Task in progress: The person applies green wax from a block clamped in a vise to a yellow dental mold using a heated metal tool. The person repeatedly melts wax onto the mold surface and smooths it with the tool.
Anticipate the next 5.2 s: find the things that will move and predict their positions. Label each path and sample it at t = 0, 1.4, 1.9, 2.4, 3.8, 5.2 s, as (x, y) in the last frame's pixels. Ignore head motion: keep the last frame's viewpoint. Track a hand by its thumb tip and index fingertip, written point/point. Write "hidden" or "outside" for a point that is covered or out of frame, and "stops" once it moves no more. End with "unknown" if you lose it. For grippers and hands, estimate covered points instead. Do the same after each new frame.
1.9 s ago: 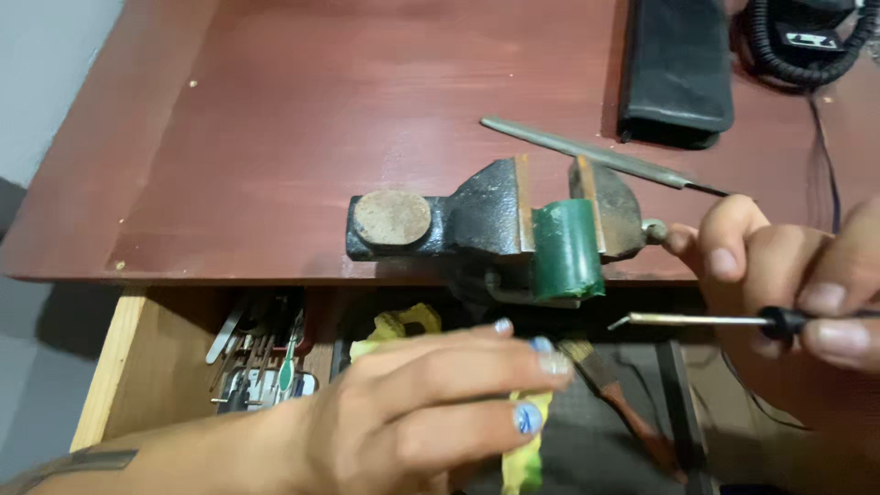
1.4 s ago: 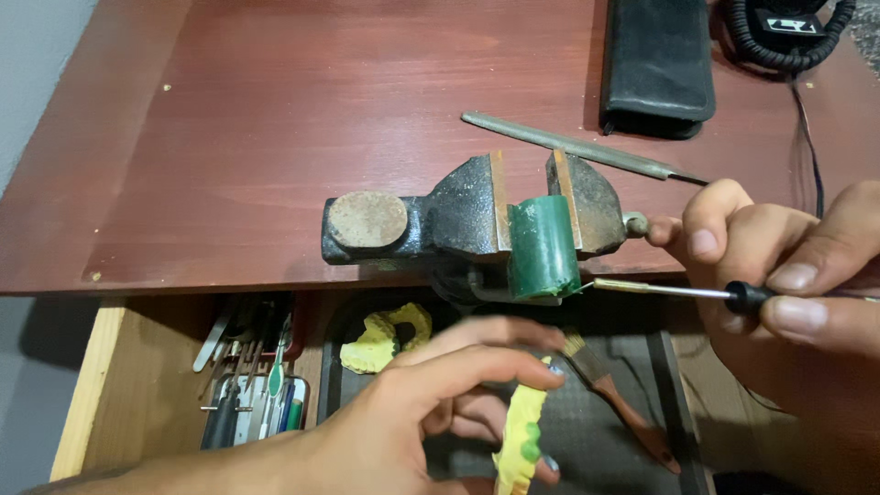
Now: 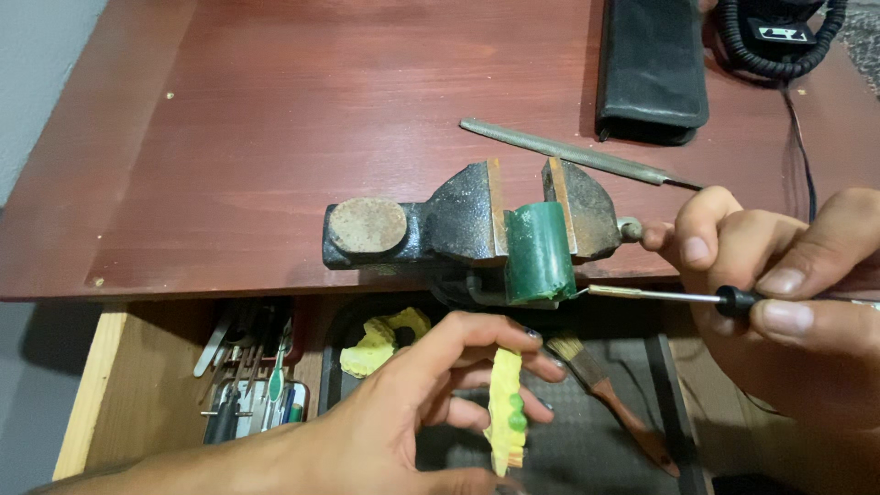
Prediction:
yellow dental mold with green wax teeth: (506, 411) (454, 359) stops
black-handled heated wax pen: (729, 300) (656, 375) (645, 381) (640, 378) (645, 378) (649, 373)
left hand: (502, 480)/(536, 345) (502, 409)/(427, 310) stops
right hand: (769, 316)/(787, 291) (691, 390)/(706, 364) (678, 393)/(694, 368) (671, 390)/(689, 365) (674, 388)/(693, 366) (681, 390)/(695, 363)

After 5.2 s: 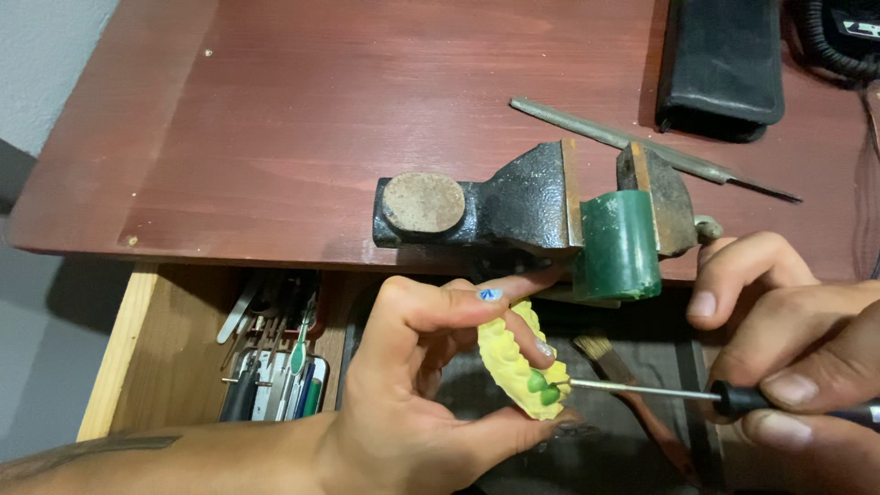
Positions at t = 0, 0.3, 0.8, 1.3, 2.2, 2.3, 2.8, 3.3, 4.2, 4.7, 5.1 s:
yellow dental mold with green wax teeth: (518, 364) (517, 365) (518, 364) (518, 363) (551, 397) (538, 389) (525, 364) (533, 363) (562, 387) (556, 380) (554, 375)
black-handled heated wax pen: (726, 399) (721, 400) (726, 398) (724, 401) (852, 310) (843, 310) (832, 306) (830, 306) (835, 308) (832, 307) (848, 307)
left hand: (563, 418)/(490, 310) (561, 415)/(491, 310) (563, 418)/(488, 313) (562, 420)/(489, 311) (582, 475)/(556, 316) (581, 462)/(536, 338) (562, 385)/(516, 338) (553, 387)/(526, 343) (575, 422)/(544, 372) (557, 421)/(540, 367) (556, 418)/(545, 362)
right hand: (760, 421)/(790, 395) (752, 418)/(787, 393) (764, 425)/(790, 398) (765, 424)/(786, 396) outside outside outside (876, 323)/outside (877, 322)/outside outside outside

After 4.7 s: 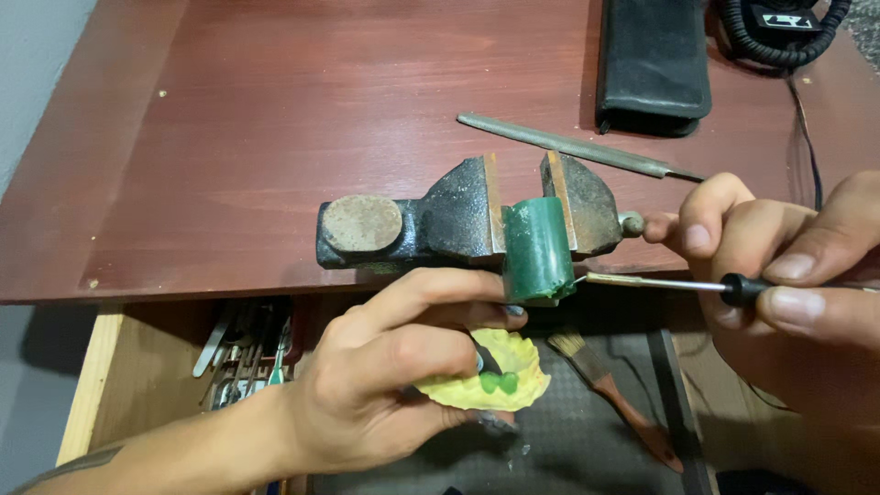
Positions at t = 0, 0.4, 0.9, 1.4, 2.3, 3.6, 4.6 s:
black-handled heated wax pen: (733, 289) (746, 288) (681, 377) (670, 386) stops
left hand: (494, 421)/(472, 371) (498, 418)/(483, 366) (483, 411)/(484, 372) (488, 388)/(482, 372) (485, 389)/(487, 368) (489, 395)/(488, 372) (491, 393)/(483, 370)
right hand: (777, 299)/(793, 277) (786, 296)/(804, 273) (718, 393)/(737, 362) (697, 406)/(716, 378) stops

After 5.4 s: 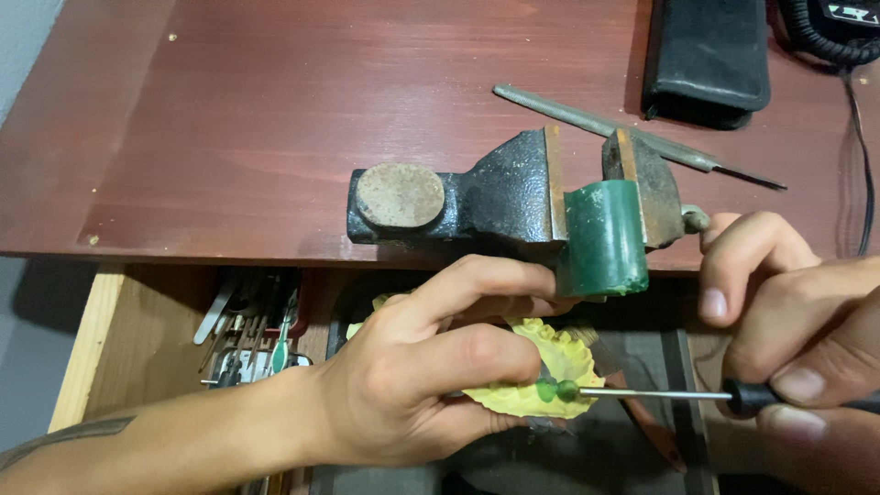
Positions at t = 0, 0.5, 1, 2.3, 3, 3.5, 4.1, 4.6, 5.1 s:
yellow dental mold with green wax teeth: (547, 382) (547, 382) (539, 388) (562, 415) (549, 382) (541, 360) (543, 370) (545, 372) (540, 363)
black-handled heated wax pen: (738, 397) (740, 397) (820, 310) (816, 282) (807, 278) stops
left hand: (540, 399)/(536, 372) (541, 398)/(536, 375) (530, 413)/(520, 370) outside/(586, 326) (546, 477)/(555, 277) (548, 452)/(546, 256) (554, 465)/(545, 257) (561, 471)/(538, 265) (550, 461)/(523, 258)
right hand: (776, 417)/(805, 388) (777, 415)/(802, 391) (871, 318)/outside (865, 297)/outside (856, 294)/outside (862, 301)/outside (852, 296)/outside (853, 295)/outside (855, 303)/outside

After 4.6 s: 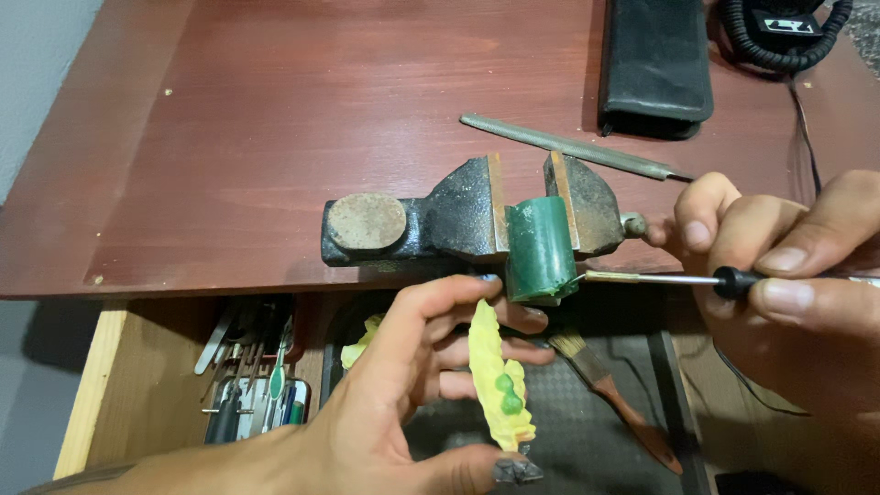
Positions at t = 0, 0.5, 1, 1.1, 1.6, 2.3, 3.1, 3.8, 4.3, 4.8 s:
yellow dental mold with green wax teeth: (498, 378) (492, 370) (502, 381) (501, 381) (502, 385) (505, 388) (514, 387) stops
left hand: (510, 466)/(493, 282) (499, 456)/(478, 277) (503, 459)/(499, 286) (503, 463)/(498, 284) (494, 464)/(505, 365) (495, 470)/(500, 314) stops

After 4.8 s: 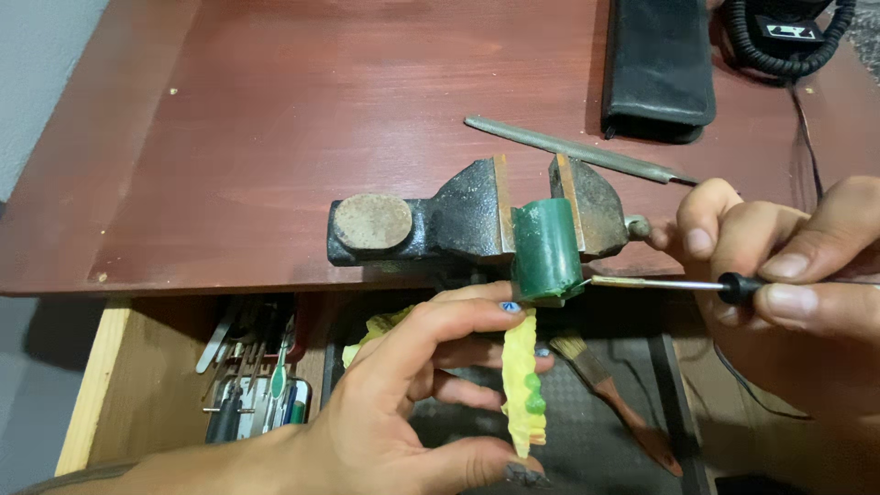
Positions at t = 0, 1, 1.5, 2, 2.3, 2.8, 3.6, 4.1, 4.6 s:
black-handled heated wax pen: (730, 287) (720, 380) (698, 399) (694, 397) (696, 398) (700, 395) stops
right hand: (772, 295)/(789, 279) (760, 387)/(783, 362) (739, 411)/(760, 386) (736, 419)/(757, 386) (736, 415)/(758, 381) (746, 414)/(763, 381) stops

